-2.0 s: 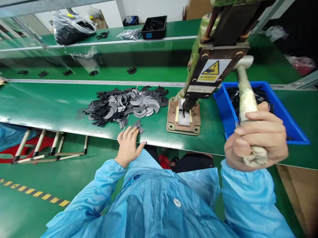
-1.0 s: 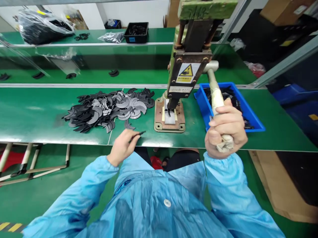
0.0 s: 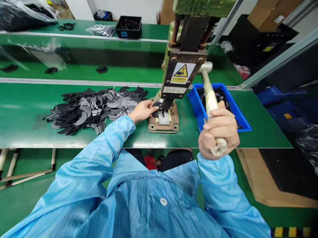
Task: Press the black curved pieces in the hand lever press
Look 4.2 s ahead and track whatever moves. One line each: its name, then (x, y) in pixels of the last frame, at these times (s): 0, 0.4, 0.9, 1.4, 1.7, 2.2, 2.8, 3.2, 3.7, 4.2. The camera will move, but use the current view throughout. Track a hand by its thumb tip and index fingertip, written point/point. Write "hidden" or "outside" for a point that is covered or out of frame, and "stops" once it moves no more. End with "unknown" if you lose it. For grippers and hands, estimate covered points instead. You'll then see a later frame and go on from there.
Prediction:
tape-wrapped press lever: (211, 102) (211, 102) (222, 97) (310, 35) stops
black-grey crescent piece: (157, 106) (157, 106) (157, 113) (145, 125) (151, 134) (162, 136) (168, 134) (163, 134) (155, 129) (133, 74)
black curved strip: (163, 112) (163, 112) (162, 110) (153, 129) (157, 138) (167, 141) (178, 138) (169, 135) (156, 133) (134, 75)
left hand: (160, 108)/(154, 109) (161, 109)/(153, 109) (162, 108)/(154, 110) (153, 125)/(146, 128) (155, 132)/(150, 131) (163, 134)/(152, 140) (164, 133)/(163, 128) (169, 138)/(165, 131) (158, 130)/(157, 129) (135, 77)/(131, 77)
right hand: (205, 133)/(207, 135) (205, 133)/(207, 135) (224, 123)/(229, 115) (170, 129)/(172, 118) (160, 139)/(160, 136) (164, 142)/(163, 140) (174, 140)/(174, 137) (169, 142)/(169, 139) (174, 139)/(173, 133) (185, 131)/(183, 129)

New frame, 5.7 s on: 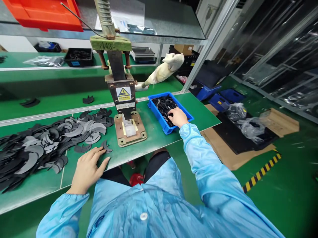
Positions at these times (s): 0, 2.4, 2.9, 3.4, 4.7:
tape-wrapped press lever: (160, 73) (160, 73) (160, 73) (160, 70) (149, 107)
black-grey crescent piece: (106, 147) (106, 147) (106, 147) (106, 147) (114, 159)
left hand: (107, 159)/(105, 152) (124, 123)/(125, 122) (123, 122)/(126, 122) (123, 123)/(124, 120) (113, 170)/(118, 162)

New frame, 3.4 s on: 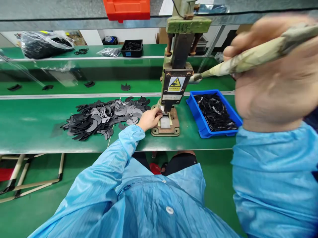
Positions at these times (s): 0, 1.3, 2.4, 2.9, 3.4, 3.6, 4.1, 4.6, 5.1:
tape-wrapped press lever: (251, 58) (203, 105) (200, 107) (201, 107) (200, 105) stops
black-grey crescent piece: (122, 126) (146, 146) (160, 117) (161, 118) (161, 118) hidden hidden hidden hidden
black-grey crescent piece: hidden (124, 127) (124, 127) (124, 127) (124, 127) (124, 127) (126, 129) (146, 147) (157, 112)
left hand: (161, 116)/(162, 113) (144, 155)/(149, 150) (163, 114)/(156, 117) (166, 116)/(160, 116) (166, 116)/(164, 116) (160, 133)/(160, 130) (137, 144)/(134, 131) (143, 147)/(146, 145) (160, 114)/(156, 116)
right hand: (308, 42)/(261, 96) (199, 131)/(199, 132) (198, 131)/(199, 132) (200, 130)/(200, 132) (198, 130)/(199, 132) stops

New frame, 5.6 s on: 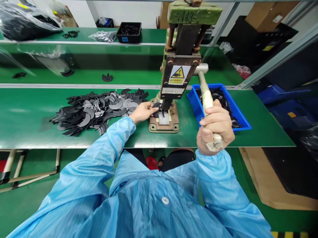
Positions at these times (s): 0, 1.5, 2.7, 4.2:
tape-wrapped press lever: (207, 100) (206, 99) (277, 44) (277, 44)
black-grey crescent piece: (157, 106) (156, 107) (153, 137) (162, 138)
black curved strip: (163, 113) (163, 113) (170, 135) (169, 140)
left hand: (159, 109)/(153, 110) (163, 110)/(157, 111) (163, 137)/(155, 140) (162, 135)/(153, 141)
right hand: (204, 130)/(204, 131) (204, 129)/(203, 131) (160, 139)/(162, 136) (164, 144)/(162, 142)

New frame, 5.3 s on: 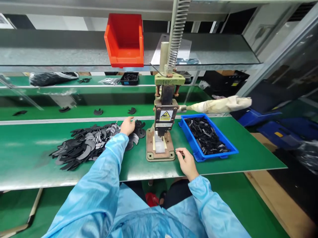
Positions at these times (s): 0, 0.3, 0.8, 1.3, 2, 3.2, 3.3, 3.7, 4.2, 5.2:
tape-wrapped press lever: (216, 106) (216, 106) (216, 106) (216, 106) (216, 106) (211, 113) (204, 119) (186, 134) (187, 134) (189, 135)
black curved strip: hidden hidden hidden hidden (167, 167) (157, 139) stops
black-grey crescent piece: hidden hidden (126, 148) (126, 148) (126, 148) (126, 148) (126, 148) (126, 148) (127, 147) (149, 142)
right hand: (178, 152)/(176, 151) (179, 152)/(175, 152) (201, 149)/(200, 152) (204, 136)/(206, 134) (169, 171)/(170, 156) (217, 108)/(211, 106) unknown

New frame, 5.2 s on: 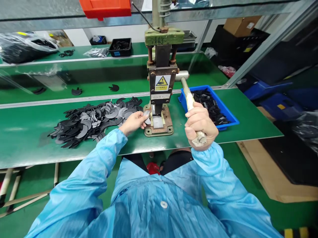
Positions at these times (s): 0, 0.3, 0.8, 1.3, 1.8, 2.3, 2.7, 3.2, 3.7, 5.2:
tape-wrapped press lever: (190, 102) (190, 102) (191, 102) (189, 100) (189, 101) (190, 102) (189, 102) (189, 102) (189, 102) (226, 50)
black curved strip: (157, 115) (157, 115) (157, 115) (157, 115) (157, 115) (157, 115) (157, 115) (157, 115) (157, 115) (155, 132)
black-grey crescent piece: (147, 118) (153, 117) (154, 117) hidden hidden hidden hidden hidden hidden (145, 141)
black-grey crescent piece: hidden hidden hidden (121, 123) (119, 136) (131, 146) (133, 128) (146, 112) (150, 112) (144, 132)
left hand: (151, 115)/(145, 119) (157, 113)/(150, 115) (158, 115)/(154, 114) (140, 136)/(139, 132) (123, 148)/(122, 141) (127, 153)/(130, 149) (134, 130)/(133, 131) (150, 114)/(146, 115) (154, 114)/(148, 115) (149, 134)/(144, 136)
right hand: (184, 127)/(189, 132) (185, 128)/(189, 132) (186, 128)/(189, 132) (185, 127)/(189, 129) (184, 126)/(189, 130) (184, 127)/(189, 131) (184, 127)/(189, 131) (184, 126)/(189, 130) (185, 127)/(189, 130) (153, 141)/(153, 132)

